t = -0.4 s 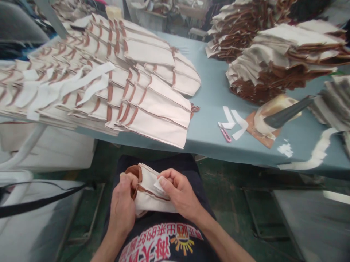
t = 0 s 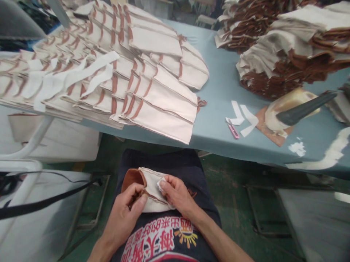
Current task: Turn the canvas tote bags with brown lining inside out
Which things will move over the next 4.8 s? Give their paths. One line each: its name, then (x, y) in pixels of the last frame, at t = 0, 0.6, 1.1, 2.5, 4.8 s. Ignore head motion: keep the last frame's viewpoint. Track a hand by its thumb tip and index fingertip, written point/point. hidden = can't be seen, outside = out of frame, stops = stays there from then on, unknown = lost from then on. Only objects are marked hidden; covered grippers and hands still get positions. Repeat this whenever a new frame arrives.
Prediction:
canvas tote bag with brown lining: (150, 191) (151, 179) (153, 180) (146, 184) (150, 177)
left hand: (147, 191)/(147, 201) (152, 175)/(156, 180) (156, 173)/(157, 187) (148, 168)/(151, 181) (151, 178)/(153, 181)
right hand: (158, 178)/(164, 189) (166, 175)/(163, 180) (159, 171)/(166, 178) (151, 167)/(156, 174) (154, 170)/(159, 177)

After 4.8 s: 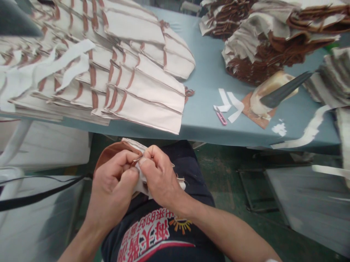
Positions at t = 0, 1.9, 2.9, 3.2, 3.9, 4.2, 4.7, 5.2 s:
canvas tote bag with brown lining: (137, 169) (154, 191) (150, 195) (151, 200) (151, 198) (153, 197) (157, 198) (156, 199)
left hand: (139, 169)/(141, 172) (145, 174)/(149, 185) (132, 172)/(142, 173) (131, 178)/(145, 179) (131, 174)/(138, 180) (129, 170)/(138, 181) (129, 175)/(144, 176) (128, 171)/(129, 188)
right hand: (140, 160)/(147, 167) (151, 174)/(138, 164) (142, 178)/(160, 172) (138, 200)/(155, 184) (141, 185)/(154, 182) (144, 183)/(156, 181) (150, 178)/(152, 181) (147, 176)/(151, 180)

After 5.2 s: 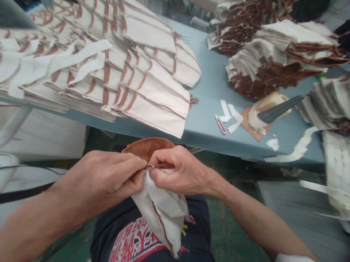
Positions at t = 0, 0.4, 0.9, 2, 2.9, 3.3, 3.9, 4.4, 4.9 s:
canvas tote bag with brown lining: (160, 196) (157, 198) (158, 199) (164, 194) (157, 197) (161, 198) (162, 202) (154, 204) (160, 203)
left hand: (137, 167)/(134, 184) (131, 166)/(137, 179) (133, 167)/(133, 181) (137, 163)/(145, 174) (141, 166)/(132, 194) (144, 178)/(146, 190) (146, 181)/(141, 198) (155, 193)/(130, 205) (159, 187)/(134, 192)
right hand: (154, 174)/(156, 178) (150, 176)/(151, 180) (151, 175)/(153, 180) (159, 170)/(162, 170) (168, 186)/(165, 188) (168, 182)/(163, 183) (150, 192)/(169, 191) (149, 210)/(165, 205) (164, 191)/(167, 204)

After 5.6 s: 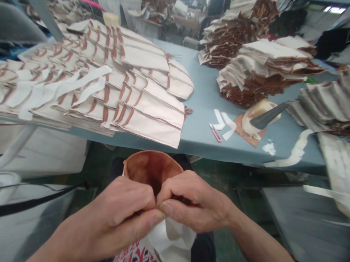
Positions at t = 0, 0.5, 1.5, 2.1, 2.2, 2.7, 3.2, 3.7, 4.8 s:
canvas tote bag with brown lining: (161, 222) (156, 194) (168, 202) (177, 207) (179, 210) (171, 207) (153, 208) (137, 213) (151, 208)
left hand: (156, 200)/(138, 223) (171, 243)/(148, 261) (199, 251)/outside outside outside (159, 196)/(147, 218) (130, 193)/(106, 209) (103, 179)/(89, 196) (147, 178)/(148, 193)
right hand: (156, 213)/(167, 219) outside/(174, 228) (167, 174)/(174, 200) (146, 187)/(171, 191) (152, 189)/(169, 192) (147, 154)/(165, 176) (166, 165)/(163, 183) (168, 181)/(163, 186) (156, 191)/(163, 184)

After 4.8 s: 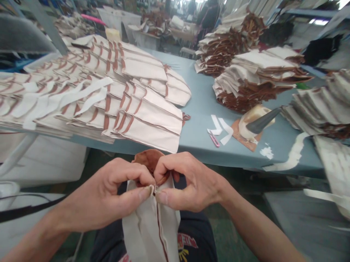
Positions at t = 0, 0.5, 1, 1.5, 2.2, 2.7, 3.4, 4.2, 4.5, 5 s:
canvas tote bag with brown lining: (151, 215) (150, 214) (151, 207) (150, 211) (151, 216) (154, 225) (153, 217) (156, 221) (154, 219) (154, 218)
left hand: (148, 185)/(148, 200) (150, 175)/(147, 196) (149, 177)/(132, 198) (150, 178)/(129, 196) (139, 183)/(143, 198) (134, 176)/(129, 194) (135, 180)/(148, 185) unknown
right hand: (156, 198)/(163, 190) (160, 178)/(158, 179) (156, 180)/(159, 179) (153, 182)/(163, 182) (154, 187)/(155, 190) (151, 181)/(149, 183) (150, 181)/(152, 185) (158, 189)/(159, 192) (158, 186)/(158, 192) (157, 188)/(163, 192)

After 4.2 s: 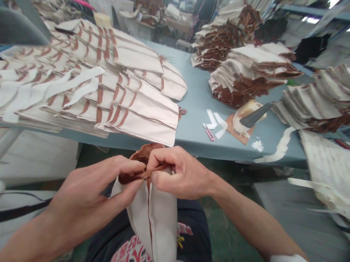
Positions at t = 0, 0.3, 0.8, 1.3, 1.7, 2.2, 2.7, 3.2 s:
canvas tote bag with brown lining: (153, 210) (151, 207) (151, 207) (151, 207) (152, 210) (152, 210) (148, 213) (145, 208)
right hand: (155, 180)/(156, 182) (155, 177)/(155, 182) (153, 179)/(160, 182) (145, 177)/(165, 175) (147, 178)/(166, 177) (138, 177)/(161, 175) (137, 179)/(149, 178) (132, 141)/(144, 162)

